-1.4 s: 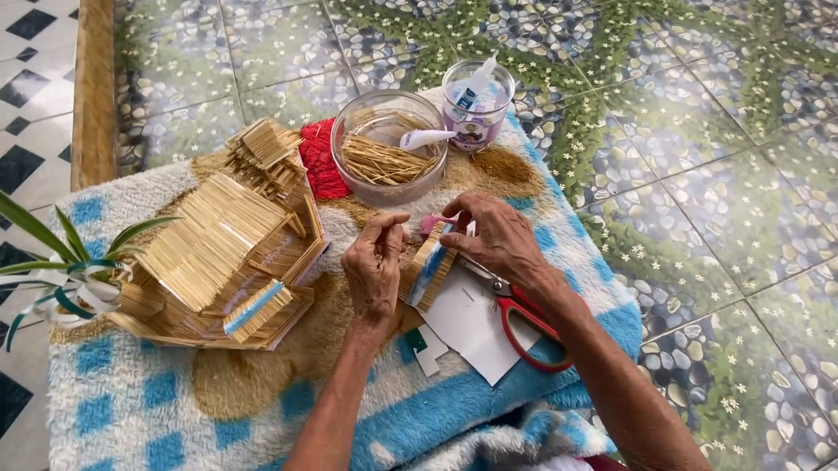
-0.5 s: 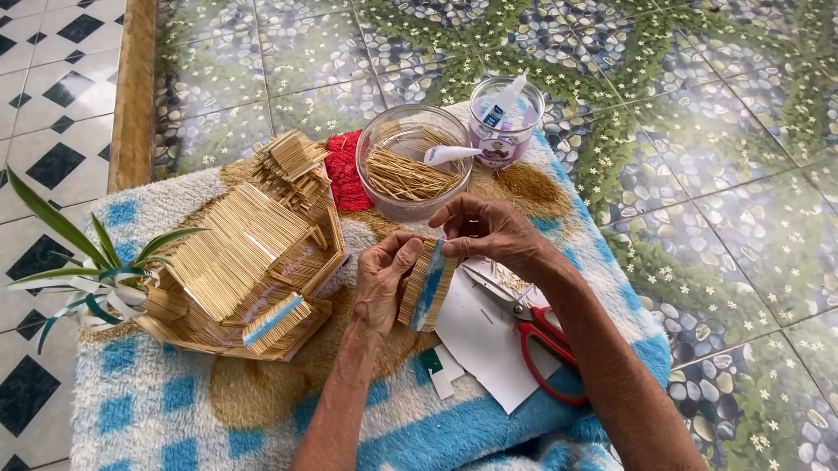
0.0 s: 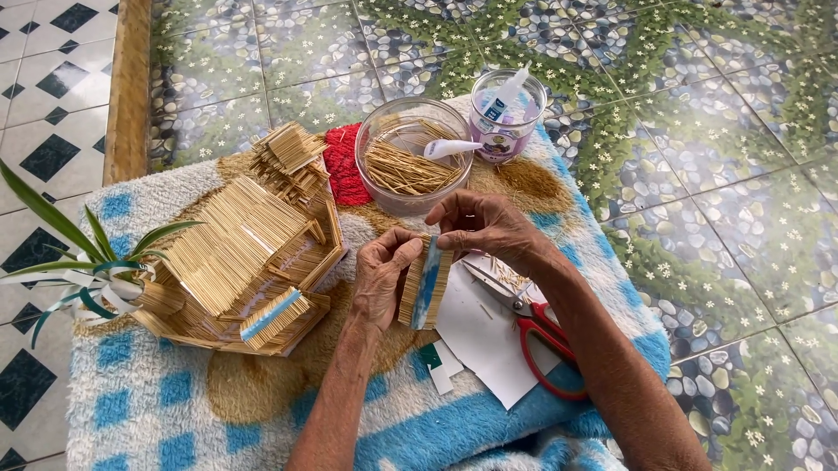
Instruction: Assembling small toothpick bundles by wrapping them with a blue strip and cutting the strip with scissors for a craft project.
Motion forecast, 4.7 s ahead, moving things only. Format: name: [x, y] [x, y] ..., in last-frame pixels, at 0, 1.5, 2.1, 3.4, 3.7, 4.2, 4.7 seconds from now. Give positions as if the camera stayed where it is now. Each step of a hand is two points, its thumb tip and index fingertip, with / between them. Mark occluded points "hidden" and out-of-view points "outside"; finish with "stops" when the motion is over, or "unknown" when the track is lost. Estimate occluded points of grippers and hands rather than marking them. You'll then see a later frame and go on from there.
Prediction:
long toothpick panel with a blue strip: [426, 281] [424, 250] [448, 235] [443, 239] [445, 240] [454, 235] [444, 243]
left hand: [427, 239]/[427, 241] [345, 224]/[421, 205] [430, 241]/[423, 217] [416, 238]/[391, 207] [422, 240]/[419, 215] [436, 250]/[432, 220] [437, 248]/[437, 234]
right hand: [435, 243]/[433, 220] [469, 217]/[455, 193] [489, 225]/[491, 191] [496, 230]/[496, 198] [518, 221]/[495, 201] [495, 236]/[495, 224] [477, 237]/[471, 221]

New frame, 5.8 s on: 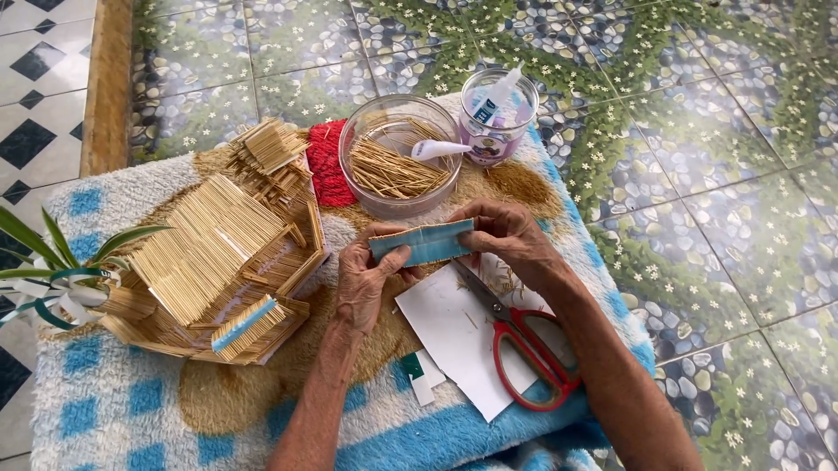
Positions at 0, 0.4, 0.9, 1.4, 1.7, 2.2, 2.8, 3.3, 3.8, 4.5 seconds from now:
left hand: [412, 246]/[411, 227] [402, 246]/[407, 227] [400, 244]/[411, 227] [400, 244]/[413, 229] [400, 245]/[413, 230] [408, 255]/[422, 238] [421, 258]/[432, 243] [421, 260]/[424, 240] [411, 256]/[423, 234] [412, 253]/[431, 243]

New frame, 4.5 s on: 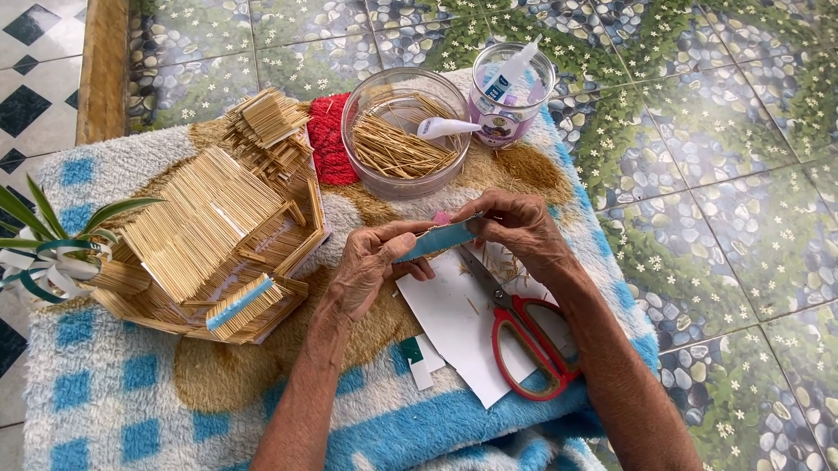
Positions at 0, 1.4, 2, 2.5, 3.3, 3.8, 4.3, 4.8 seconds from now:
long toothpick panel with a blue strip: [435, 239] [432, 232] [428, 230] [428, 228] [434, 210] [438, 219] stops
left hand: [415, 236]/[435, 226] [429, 251]/[424, 212] [419, 242]/[414, 216] [421, 237]/[420, 217] [389, 214]/[378, 201] [387, 216]/[389, 215] [390, 219]/[391, 218] [389, 217]/[389, 206]
right hand: [465, 225]/[456, 214] [466, 228]/[463, 200] [467, 225]/[469, 201] [466, 225]/[466, 211] [475, 209]/[475, 194] stops

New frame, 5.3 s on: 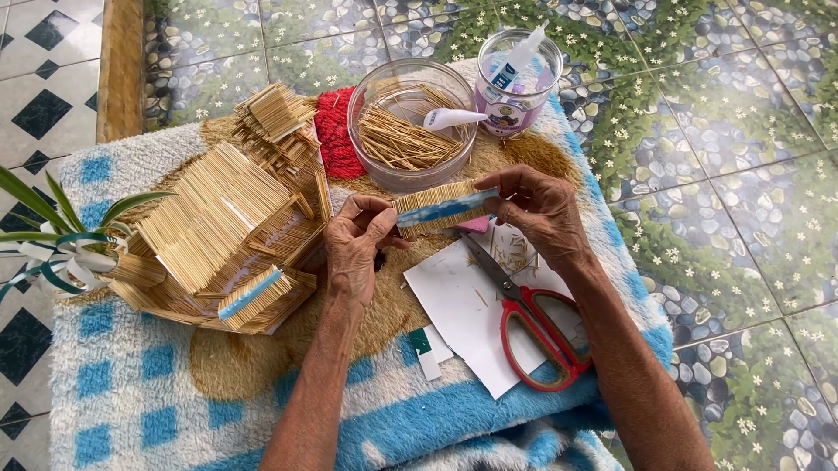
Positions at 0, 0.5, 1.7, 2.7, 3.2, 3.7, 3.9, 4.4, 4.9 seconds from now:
left hand: [395, 209]/[388, 209] [397, 209]/[388, 204] [391, 205]/[391, 199] [427, 223]/[413, 186] [427, 224]/[410, 186] [426, 225]/[417, 191] [428, 225]/[417, 192] [432, 228]/[417, 196] [437, 229]/[426, 200]
right hand: [482, 202]/[481, 185] [483, 202]/[483, 186] [479, 202]/[479, 187] [468, 209]/[472, 181] [466, 216]/[472, 173] [477, 199]/[474, 183] [480, 197]/[476, 190] [499, 183]/[496, 181] [503, 181]/[500, 179]

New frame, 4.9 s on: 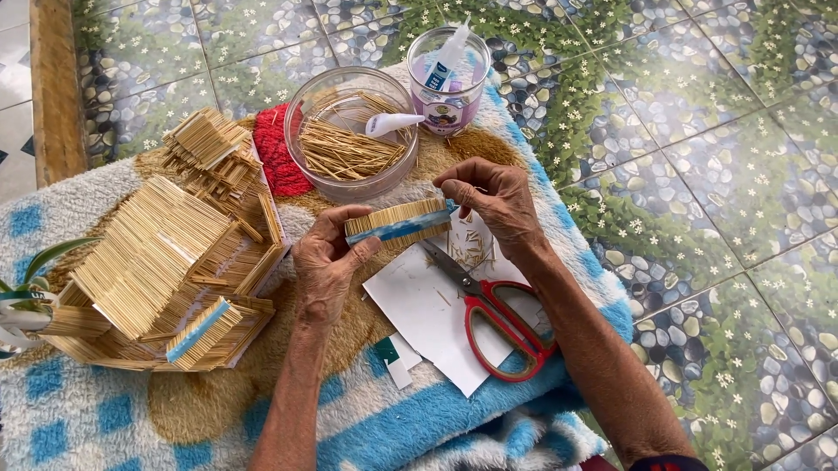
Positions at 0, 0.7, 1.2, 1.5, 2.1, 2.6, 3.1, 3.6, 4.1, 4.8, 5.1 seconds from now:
left hand: [385, 237]/[370, 208] [387, 238]/[371, 209] [380, 233]/[363, 207] [375, 230]/[361, 205] [371, 228]/[353, 204] [382, 234]/[369, 211] [382, 238]/[366, 209] [386, 242]/[363, 202] stops
right hand: [442, 180]/[441, 178] [439, 185]/[437, 184] [436, 187]/[433, 185] [435, 187]/[430, 185] [420, 208]/[421, 170] [414, 213]/[413, 199] [413, 222]/[411, 196] [410, 226]/[405, 189] [409, 223]/[406, 189] [409, 232]/[403, 186] [411, 234]/[405, 186]

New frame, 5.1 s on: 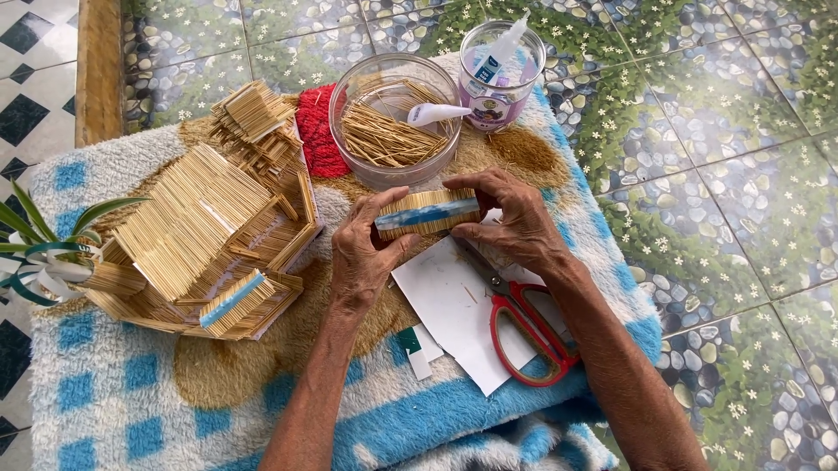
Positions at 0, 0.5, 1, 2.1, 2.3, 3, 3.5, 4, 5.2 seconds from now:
long toothpick panel with a blue strip: [427, 212] [427, 212] [427, 212] [395, 171] [279, 173] [156, 211] [151, 221] [154, 222] [149, 229]
left hand: [423, 236]/[406, 188] [424, 236]/[408, 191] [415, 229]/[403, 189] [357, 218]/[375, 214] [365, 222]/[390, 223] [379, 217]/[386, 224] [379, 218]/[383, 227] [378, 218]/[382, 227] [384, 220]/[387, 223]
right hand: [448, 226]/[448, 177] [449, 225]/[448, 179] [448, 230]/[447, 174] [410, 204]/[385, 141] [301, 201]/[262, 147] [174, 231]/[153, 203] [175, 235]/[147, 212] [175, 239]/[152, 214] [156, 242]/[127, 222]

